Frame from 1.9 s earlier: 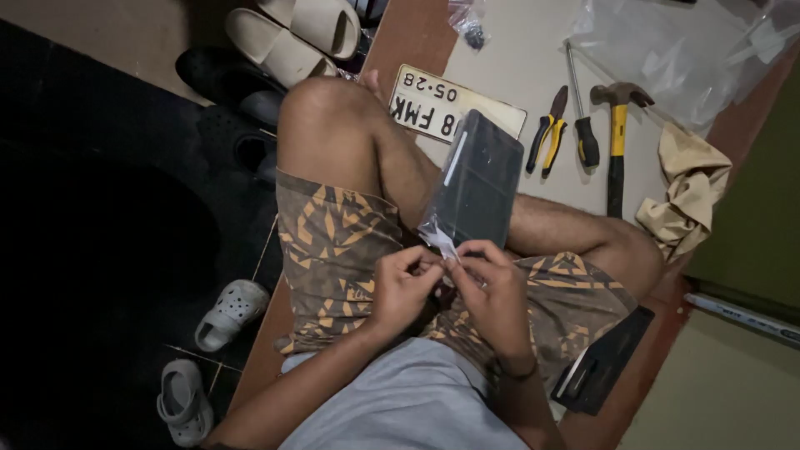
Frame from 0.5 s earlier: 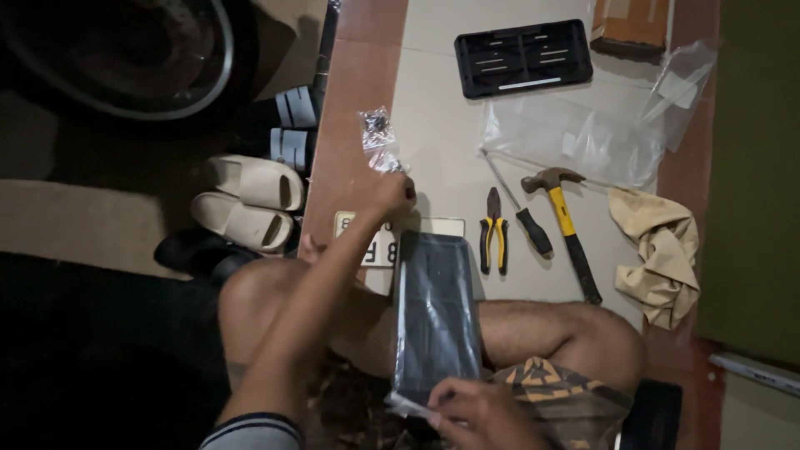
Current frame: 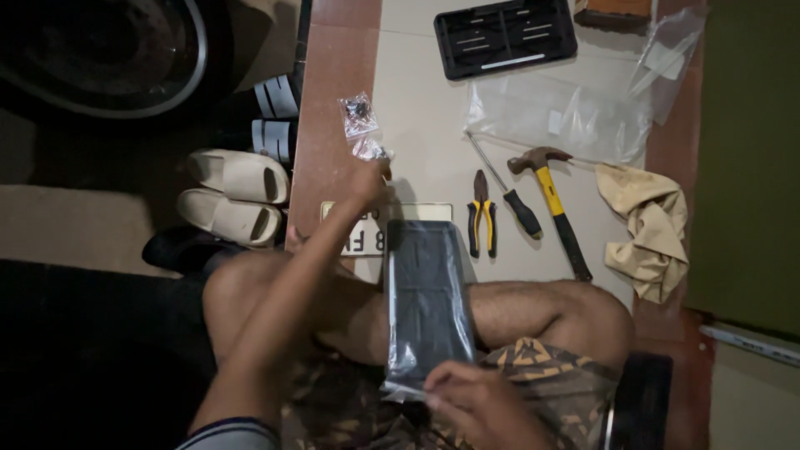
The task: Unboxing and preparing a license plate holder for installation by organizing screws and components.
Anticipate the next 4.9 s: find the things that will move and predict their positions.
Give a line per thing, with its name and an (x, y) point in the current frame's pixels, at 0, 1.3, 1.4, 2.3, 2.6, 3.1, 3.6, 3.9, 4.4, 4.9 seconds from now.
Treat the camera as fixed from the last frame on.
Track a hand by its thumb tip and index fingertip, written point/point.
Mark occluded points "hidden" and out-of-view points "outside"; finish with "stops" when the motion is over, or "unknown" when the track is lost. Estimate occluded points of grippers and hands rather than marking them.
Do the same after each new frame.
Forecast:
black license plate holder with red stripe: (428, 302) (465, 365) (469, 360) (467, 347) (466, 346) (472, 344) (470, 341) (470, 339) (471, 337) (462, 333)
clear plastic sleeve with two white stickers: (428, 311) (468, 369) (471, 367) (470, 355) (469, 355) (474, 353) (472, 350) (472, 348) (472, 345) (464, 340)
white and red cardboard header card: (412, 394) (491, 406) (494, 414) outside outside outside outside outside outside outside
left hand: (390, 189)/(387, 177) (467, 431)/(476, 417) (480, 443)/(489, 430) outside outside outside/(509, 449) outside/(513, 446) outside outside/(512, 448) outside/(519, 447)
right hand: (433, 406)/(434, 404) (552, 430)/(544, 412) (553, 432)/(544, 418) outside/(524, 447) outside/(520, 442) outside/(510, 441) outside/(522, 447) outside/(522, 449) outside/(525, 444) (518, 449)/(517, 447)

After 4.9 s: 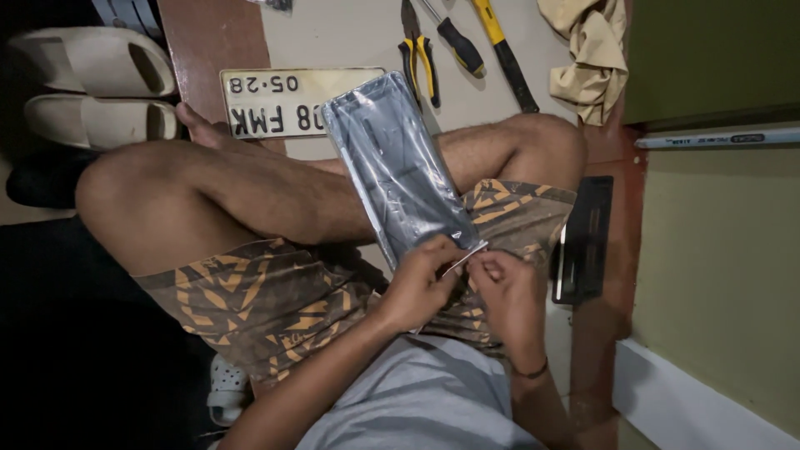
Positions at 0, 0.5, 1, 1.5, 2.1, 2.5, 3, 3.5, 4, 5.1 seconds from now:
black license plate holder with red stripe: (399, 169) (397, 171) (396, 172) (395, 169) (397, 167) (399, 167) (398, 164) (397, 164) (393, 171) (373, 191)
clear plastic sleeve with two white stickers: (402, 176) (400, 178) (400, 179) (398, 176) (401, 174) (403, 174) (402, 171) (401, 171) (395, 179) (374, 198)
white and red cardboard header card: (450, 271) (442, 280) (450, 269) (452, 263) (443, 279) (451, 266) (445, 261) (438, 269) (435, 259) (368, 242)
left hand: (456, 270)/(471, 257) (450, 265)/(458, 258) (461, 264)/(466, 257) (453, 268)/(462, 259) (452, 257)/(459, 252) (458, 263)/(464, 260) (451, 261)/(457, 255) (449, 246)/(449, 228) (427, 260)/(432, 247) (395, 263)/(408, 249)
right hand: (471, 261)/(470, 263) (470, 261)/(474, 255) (471, 262)/(478, 258) (468, 262)/(471, 261) (474, 260)/(476, 255) (470, 262)/(471, 258) (466, 261)/(463, 259) (473, 257)/(477, 251) (454, 259)/(454, 253) (444, 274)/(433, 253)

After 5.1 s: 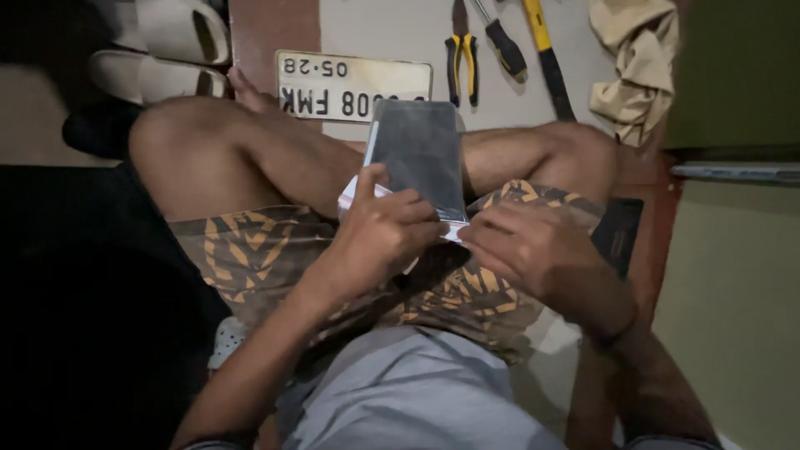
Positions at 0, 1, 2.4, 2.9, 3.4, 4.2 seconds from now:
black license plate holder with red stripe: (416, 165) (380, 146) (375, 108) (380, 109) (377, 150) (410, 158)
clear plastic sleeve with two white stickers: (416, 172) (381, 152) (374, 118) (379, 121) (375, 170) (409, 164)
white and red cardboard header card: (402, 215) (352, 196) (349, 171) (347, 181) (313, 51) outside
left hand: (426, 241)/(441, 229) (414, 230)/(409, 225) (385, 214)/(394, 190) (380, 217)/(388, 192) (313, 78)/(307, 43) outside
right hand: (474, 256)/(467, 234) (442, 247)/(445, 236) outside (396, 9)/outside (427, 179)/(395, 136) (427, 174)/(415, 171)

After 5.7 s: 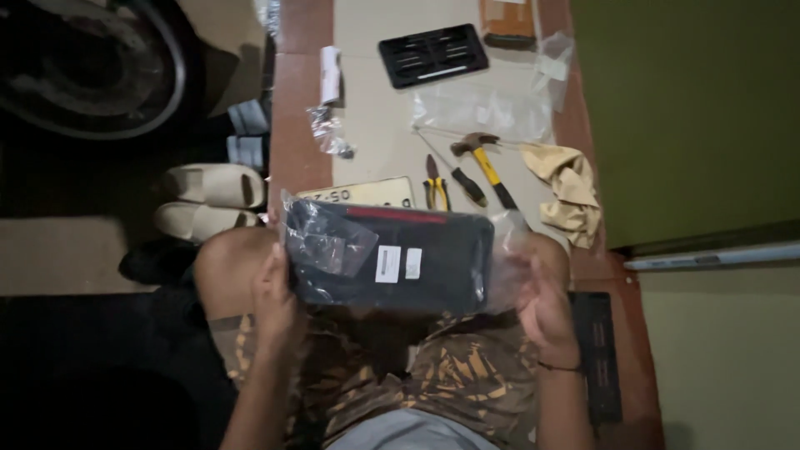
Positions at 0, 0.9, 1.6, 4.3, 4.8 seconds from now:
black license plate holder with red stripe: (389, 256) (275, 304) (290, 302) hidden hidden
clear plastic sleeve with two white stickers: (402, 257) (282, 300) (287, 300) outside outside
small clear bags of screws: (332, 244) (220, 305) (239, 308) hidden hidden
left hand: (277, 247)/(307, 239) (167, 309)/(174, 314) (169, 302)/(179, 312) (336, 5)/outside (367, 21)/(355, 23)
right hand: (540, 261)/(517, 250) (419, 282)/(408, 275) (382, 299)/(373, 291) unknown

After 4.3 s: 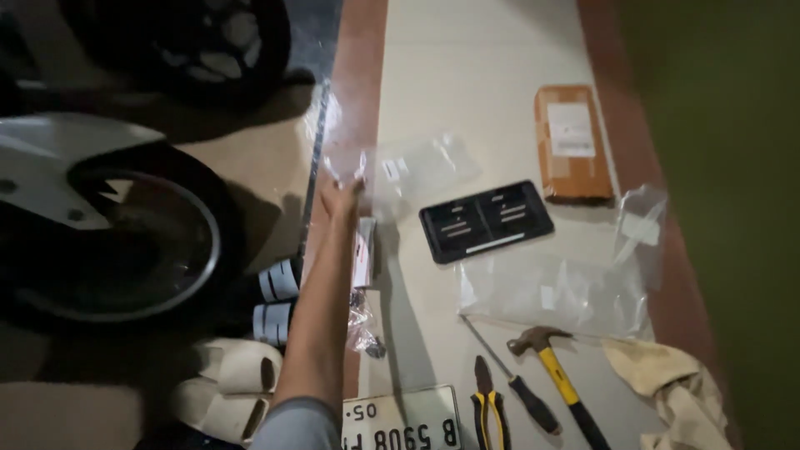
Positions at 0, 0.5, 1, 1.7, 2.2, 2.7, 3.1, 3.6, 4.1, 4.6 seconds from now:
clear plastic sleeve with two white stickers: (402, 172) (415, 153) (376, 167) hidden hidden hidden hidden hidden hidden hidden
left hand: (361, 182)/(349, 173) (393, 193)/(381, 193) (369, 305)/(376, 290) outside outside outside outside outside outside outside

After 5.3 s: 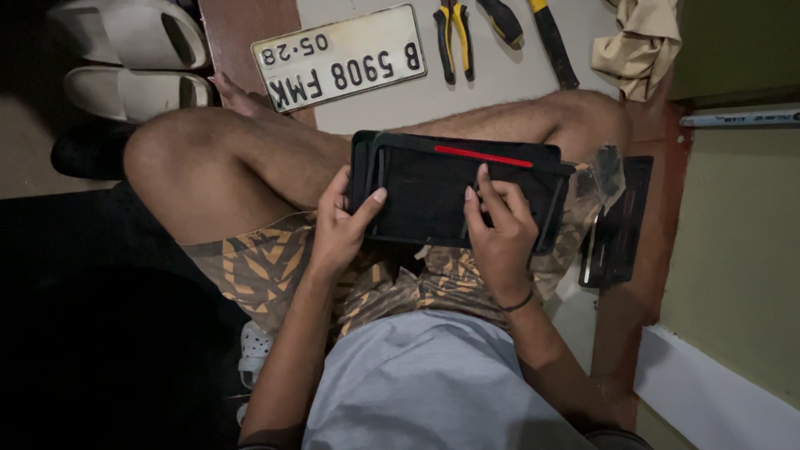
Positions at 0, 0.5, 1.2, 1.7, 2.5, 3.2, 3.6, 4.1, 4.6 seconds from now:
black license plate holder with red stripe: (456, 191) (456, 193) (455, 190) (456, 188) (458, 185) (454, 193) (451, 190) (440, 185) (426, 194)
left hand: (382, 192)/(378, 170) (382, 193)/(379, 172) (382, 191)/(378, 173) (384, 193)/(379, 174) (362, 182)/(371, 168) (360, 186)/(372, 176) stops
right hand: (469, 193)/(480, 164) (468, 194)/(477, 165) (479, 199)/(484, 176) (469, 185)/(484, 174) (429, 189)/(436, 175) (370, 173)/(387, 163) (370, 168)/(384, 164) (380, 190)/(358, 170) (381, 175)/(362, 168)

